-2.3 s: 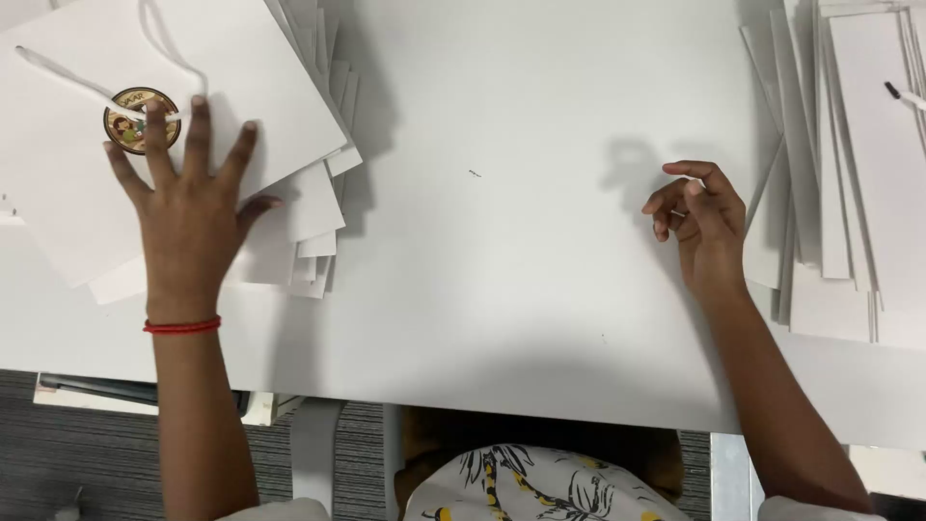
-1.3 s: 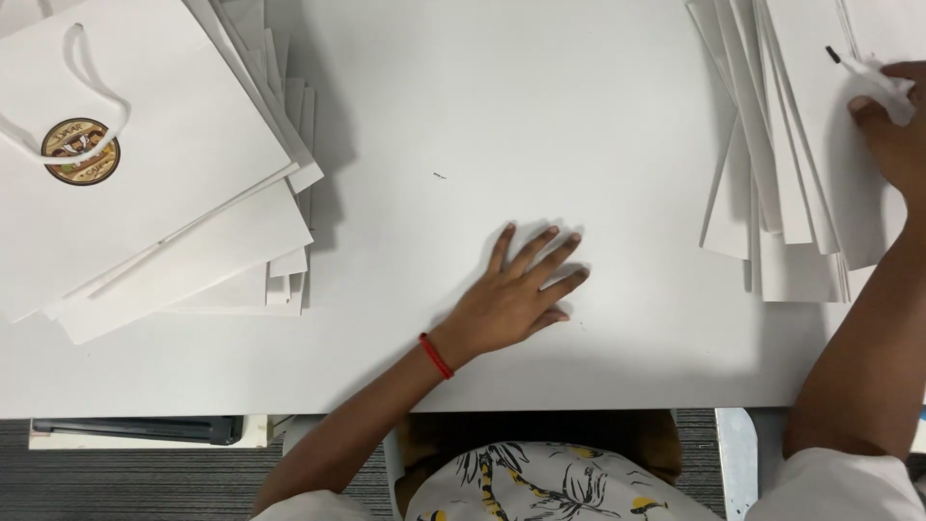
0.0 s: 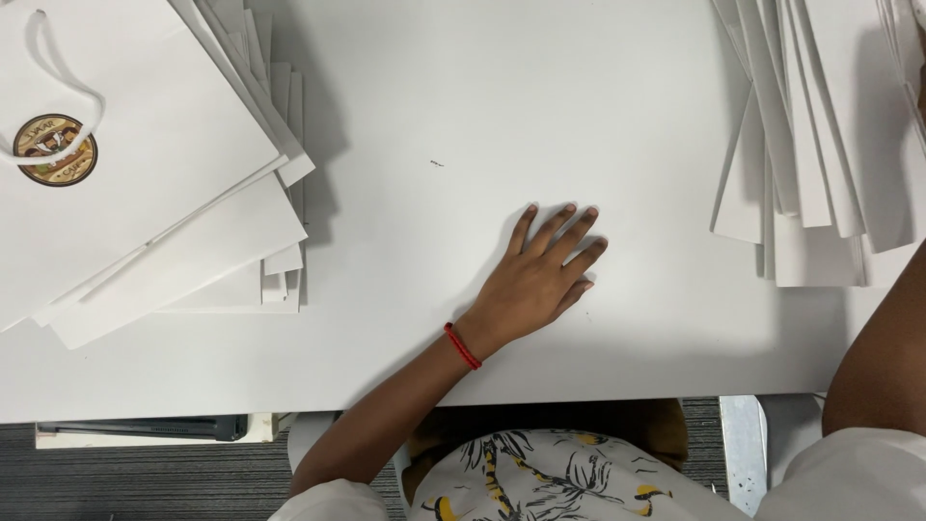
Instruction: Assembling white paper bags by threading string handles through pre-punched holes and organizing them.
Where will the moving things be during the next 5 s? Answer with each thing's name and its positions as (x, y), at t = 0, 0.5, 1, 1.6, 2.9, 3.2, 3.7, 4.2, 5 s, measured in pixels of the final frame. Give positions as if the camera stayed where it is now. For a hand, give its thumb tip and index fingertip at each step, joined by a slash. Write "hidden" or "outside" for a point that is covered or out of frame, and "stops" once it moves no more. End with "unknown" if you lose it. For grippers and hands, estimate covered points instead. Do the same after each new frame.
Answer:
white paper bag with round logo: hidden hidden (713, 143) (510, 146) (536, 233) (531, 226) (543, 205) stops
left hand: (591, 284)/(599, 245) (589, 280)/(596, 242) (502, 202)/(548, 192) (429, 185)/(393, 144) (569, 276)/(546, 223) (613, 317)/(609, 270) (656, 278)/(651, 226) (657, 276)/(648, 226) (497, 150)/(540, 168)

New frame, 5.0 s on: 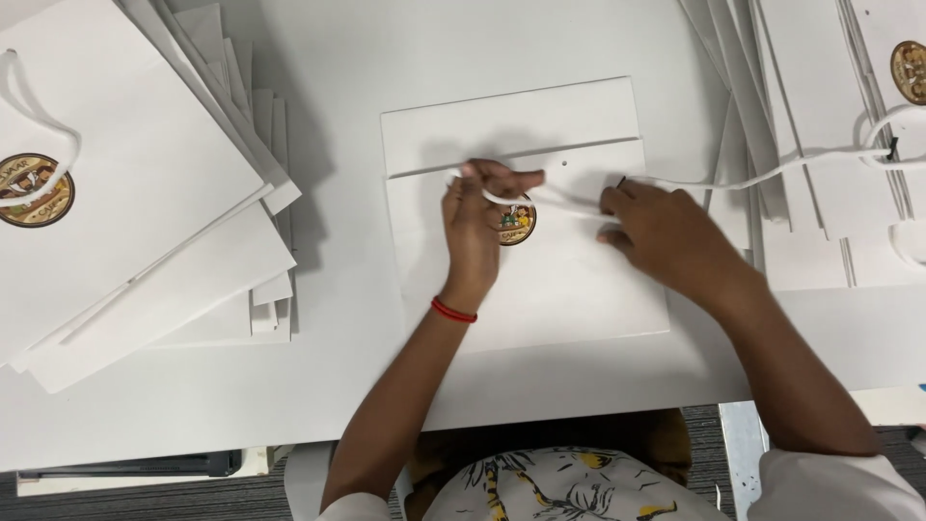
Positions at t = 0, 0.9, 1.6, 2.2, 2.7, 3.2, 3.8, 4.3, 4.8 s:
white string handle with black tips: (543, 207) (531, 212) (564, 219) (610, 214) (568, 241) (562, 245) (564, 261) stops
white string handle with black tips: (760, 178) (898, 107) (880, 106) stops
left hand: (472, 162)/(517, 177) (474, 152)/(508, 167) (577, 239)/(602, 244) (599, 239)/(607, 222) (576, 197)/(539, 147) (562, 172)/(550, 162) (555, 176)/(549, 180) stops
right hand: (595, 239)/(606, 219) (791, 90)/(779, 72) (550, 219)/(571, 190) (628, 143)/(619, 148) (618, 146)/(607, 143) (611, 159)/(609, 154) (586, 189)/(612, 210) stops

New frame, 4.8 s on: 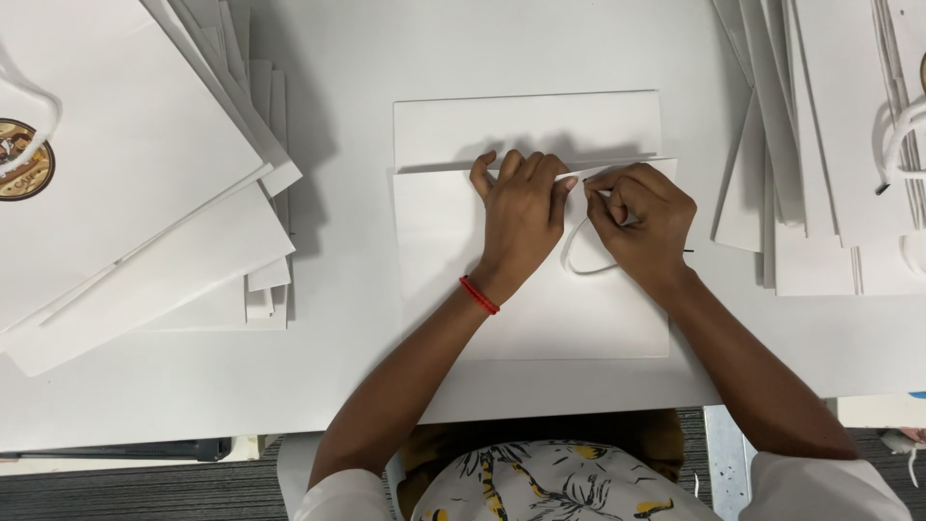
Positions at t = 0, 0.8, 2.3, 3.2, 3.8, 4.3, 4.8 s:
white paper bag with round logo: (532, 229) (529, 229) (524, 223) (520, 222) (522, 224) (532, 230) (549, 220)
white string handle with black tips: (572, 266) (576, 266) (576, 256) (729, 193) (727, 176) (595, 236) (573, 212)
left hand: (568, 176)/(561, 183) (574, 185)/(569, 189) (556, 166)/(551, 172) (550, 159)/(543, 160) (556, 163)/(548, 163) (543, 165)/(552, 164) (475, 171)/(501, 156)
right hand: (596, 191)/(625, 222) (596, 189)/(602, 169) (561, 229)/(565, 224) (829, 234)/(820, 192) (766, 217)/(751, 224) (585, 181)/(586, 183) (594, 139)/(599, 154)

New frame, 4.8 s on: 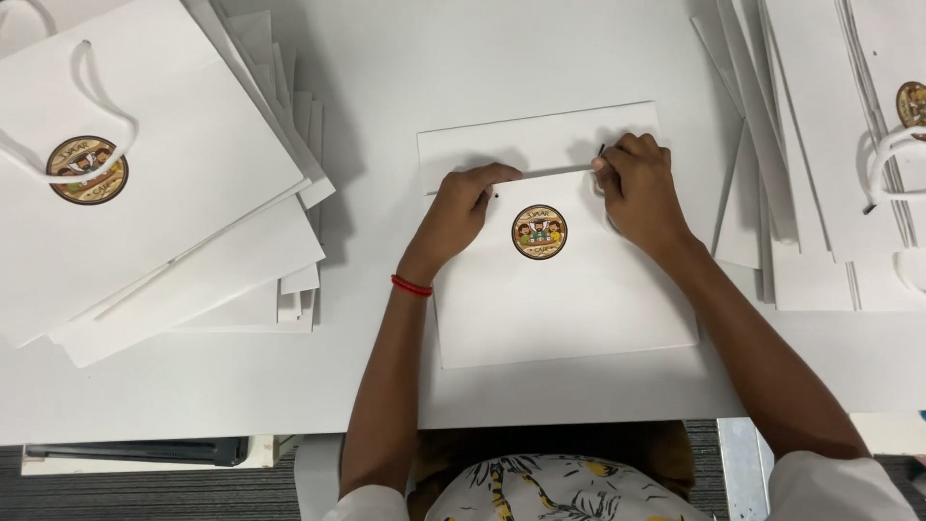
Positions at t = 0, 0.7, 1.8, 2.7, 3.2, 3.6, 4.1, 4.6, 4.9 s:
white string handle with black tips: (578, 230) (547, 195) (560, 212) (613, 232) (614, 231) (535, 226) (534, 229) (550, 238) (579, 255)
left hand: (489, 192)/(513, 178) (500, 176)/(498, 185) (497, 177)/(500, 183) (493, 178)/(499, 183) (494, 180)/(500, 185) (492, 180)/(500, 184) (506, 179)/(508, 188) (523, 187)/(510, 187) (530, 194)/(524, 197)
right hand: (597, 165)/(602, 179) (533, 183)/(532, 193) (523, 193)/(534, 187) (528, 196)/(522, 197) (521, 196)/(523, 194) (523, 194)/(525, 189) (518, 190)/(529, 182) (553, 176)/(543, 172) (551, 176)/(542, 168)

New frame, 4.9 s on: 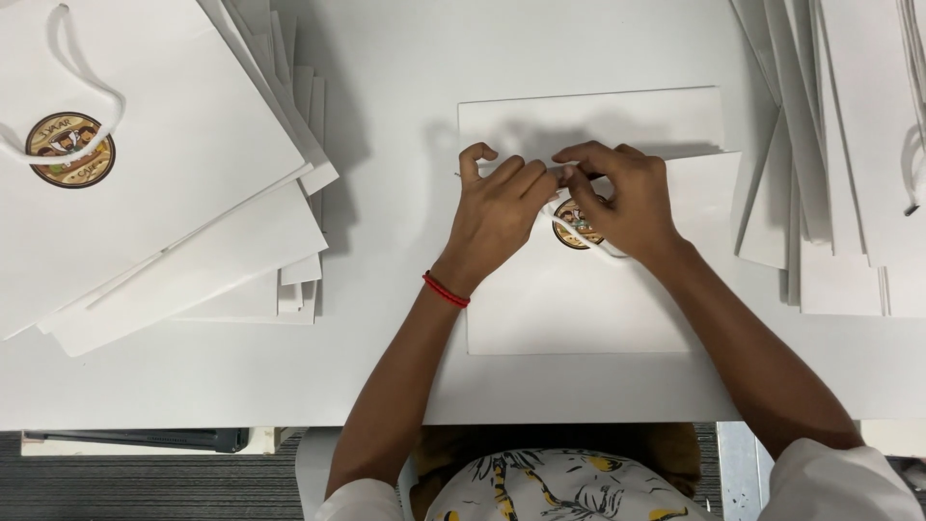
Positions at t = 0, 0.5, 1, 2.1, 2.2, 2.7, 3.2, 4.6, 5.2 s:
white paper bag with round logo: (595, 226) (578, 245) (584, 251) (573, 208) (572, 208) (575, 215) (576, 223) (593, 124) (574, 136)
white string handle with black tips: (603, 252) (594, 285) (595, 284) (489, 316) (492, 321) (534, 349) (602, 127) stops
left hand: (552, 184)/(546, 188) (558, 193)/(551, 201) (557, 193)/(542, 195) (515, 155)/(506, 164) (512, 154)/(503, 164) (510, 155)/(501, 165) (515, 162)/(515, 168) (569, 192)/(565, 162) (516, 165)/(531, 156)
right hand: (575, 165)/(566, 156) (568, 196)/(555, 183) (580, 167)/(586, 155) (495, 340)/(496, 327) (497, 348)/(494, 332) (539, 370)/(530, 365) (579, 247)/(592, 196) (619, 164)/(607, 143) (660, 145)/(645, 107)

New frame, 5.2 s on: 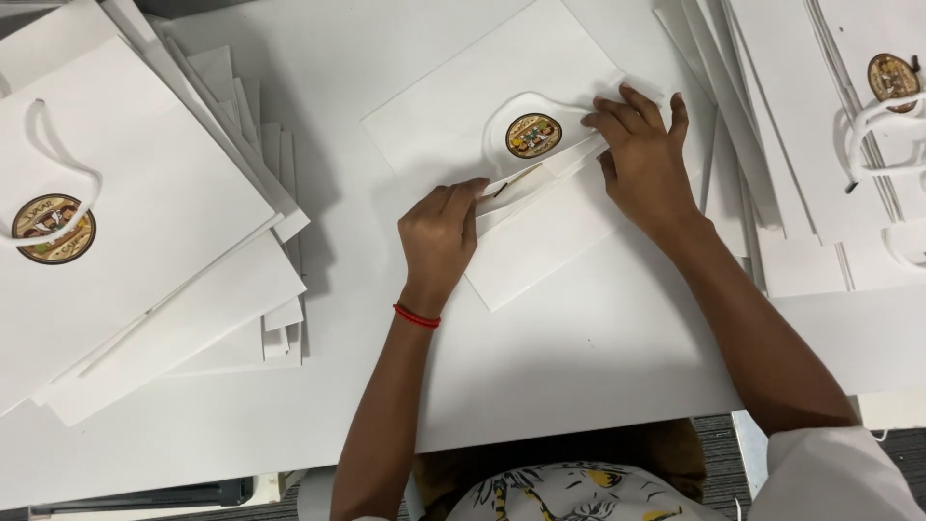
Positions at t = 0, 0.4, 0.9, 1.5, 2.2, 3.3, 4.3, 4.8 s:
white paper bag with round logo: (524, 156) (524, 172) (522, 241) (526, 243) (529, 237) (528, 242) stops
white string handle with black tips: (867, 119) (867, 119) (867, 119) (867, 119) (867, 119) (921, 98) (696, 214) (633, 229)
left hand: (470, 190)/(482, 181) (465, 174)/(456, 183) (511, 187)/(496, 202) (577, 240)/(552, 180) (559, 219)/(545, 180) (557, 217)/(546, 192) (560, 219)/(547, 198) (551, 214)/(547, 195)
right hand: (610, 154)/(589, 121) (595, 137)/(592, 121) (565, 182)/(565, 188) (573, 158)/(577, 142) (922, 81)/(905, 72) outside (827, 165)/(815, 162) (587, 320)/(569, 295)

